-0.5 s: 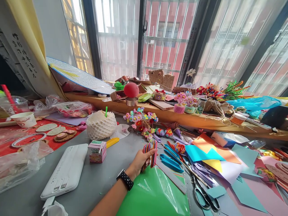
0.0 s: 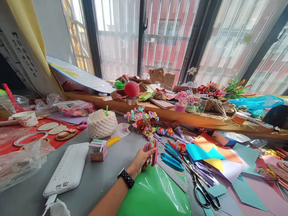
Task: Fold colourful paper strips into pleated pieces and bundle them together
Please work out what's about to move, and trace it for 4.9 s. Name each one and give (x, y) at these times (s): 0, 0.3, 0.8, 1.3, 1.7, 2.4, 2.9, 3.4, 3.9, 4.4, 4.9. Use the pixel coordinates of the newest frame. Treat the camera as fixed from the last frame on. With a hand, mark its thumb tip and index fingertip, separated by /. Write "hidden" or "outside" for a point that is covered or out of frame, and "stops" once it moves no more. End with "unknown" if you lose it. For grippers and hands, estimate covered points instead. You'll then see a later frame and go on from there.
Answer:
left hand: (157, 149)/(158, 154) (157, 148)/(156, 153) (154, 146)/(155, 150) (157, 149)/(154, 153) (158, 150)/(153, 156) (160, 153)/(158, 159) (159, 152)/(158, 157) (160, 153)/(154, 159) (159, 153)/(160, 160) stops

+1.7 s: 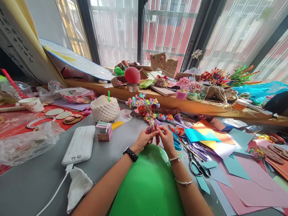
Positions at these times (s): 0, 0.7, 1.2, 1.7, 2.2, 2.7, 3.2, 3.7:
left hand: (158, 132)/(153, 137) (160, 134)/(158, 139) (159, 133)/(158, 138) (160, 134)/(155, 139) (159, 134)/(160, 140) (160, 135)/(159, 140) (160, 135)/(160, 139) (161, 136)/(161, 139)
right hand: (158, 129)/(156, 129) (161, 128)/(158, 122) (159, 129)/(158, 125) (160, 128)/(157, 129) (162, 130)/(158, 132) (161, 128)/(160, 131) (160, 130)/(160, 122) (161, 130)/(161, 125)

